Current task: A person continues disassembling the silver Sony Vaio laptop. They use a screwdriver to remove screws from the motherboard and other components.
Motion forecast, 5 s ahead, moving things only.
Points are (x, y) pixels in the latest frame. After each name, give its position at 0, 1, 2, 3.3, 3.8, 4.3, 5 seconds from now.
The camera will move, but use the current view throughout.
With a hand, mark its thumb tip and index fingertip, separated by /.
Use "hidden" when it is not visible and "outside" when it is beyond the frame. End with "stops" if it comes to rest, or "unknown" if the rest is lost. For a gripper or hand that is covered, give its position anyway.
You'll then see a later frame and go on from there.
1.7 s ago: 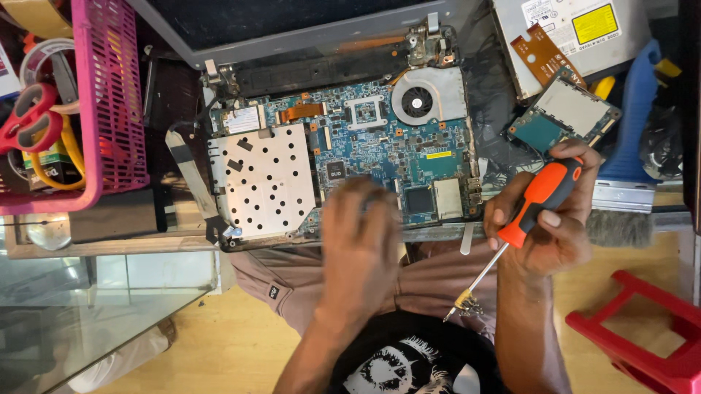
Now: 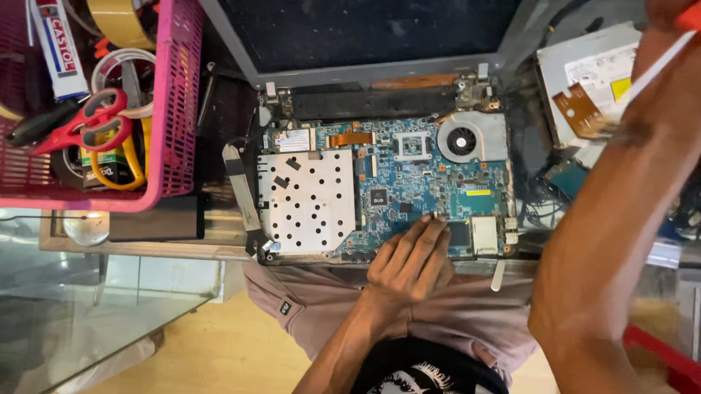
orange and black screwdriver: (681, 44) (499, 60) (476, 78) (472, 76) (472, 77) (514, 66) (519, 169)
left hand: (434, 246)/(450, 229) (432, 250)/(448, 229) (431, 251)/(446, 230) (435, 256)/(445, 235) (435, 254)/(445, 236) (431, 249)/(438, 234) (426, 230)/(421, 227)
right hand: (674, 52)/(650, 21) (471, 37)/(535, 1) (509, 77)/(487, 73) (503, 81)/(468, 47) (473, 99)/(484, 49) (577, 44)/(525, 34) (530, 172)/(523, 147)

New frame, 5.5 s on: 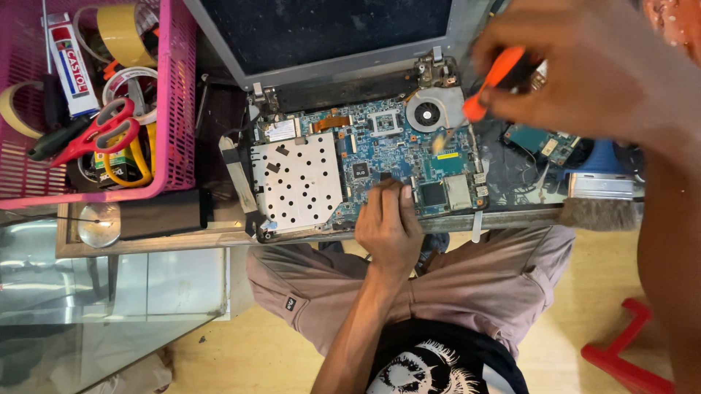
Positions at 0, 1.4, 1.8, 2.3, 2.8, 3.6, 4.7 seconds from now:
orange and black screwdriver: (483, 97) (470, 77) (485, 70) (469, 64) (440, 77) (464, 73) (569, 33)
left hand: (407, 191)/(404, 190) (414, 190)/(410, 191) (414, 192)/(411, 191) (464, 98)/(464, 92) (449, 106)/(461, 92) (466, 108)/(448, 103) (453, 123)/(461, 122)
right hand: (499, 91)/(488, 68) (482, 72)/(444, 58) (492, 65)/(497, 31) (481, 74)/outside (437, 109)/(451, 59) (450, 96)/(470, 55) (523, 56)/(548, 26)

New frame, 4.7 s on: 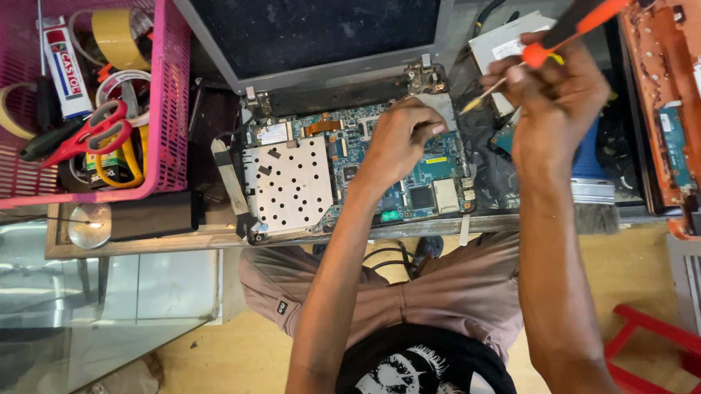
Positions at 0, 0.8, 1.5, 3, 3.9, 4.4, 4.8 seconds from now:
orange and black screwdriver: (545, 46) (489, 79) (324, 96) (322, 111) (328, 113) (330, 117) (331, 122)
left hand: (440, 130)/(447, 129) (344, 104)/(352, 96) (289, 136)/(297, 125) (277, 142)/(289, 115) (281, 145)/(292, 124) (282, 142)/(294, 124) (273, 157)/(295, 126)
right hand: (503, 67)/(525, 40) (476, 105)/(469, 83) (346, 112)/(334, 110) (347, 112)/(323, 122) (351, 109)/(322, 112) (359, 110)/(321, 112) (359, 112)/(319, 117)

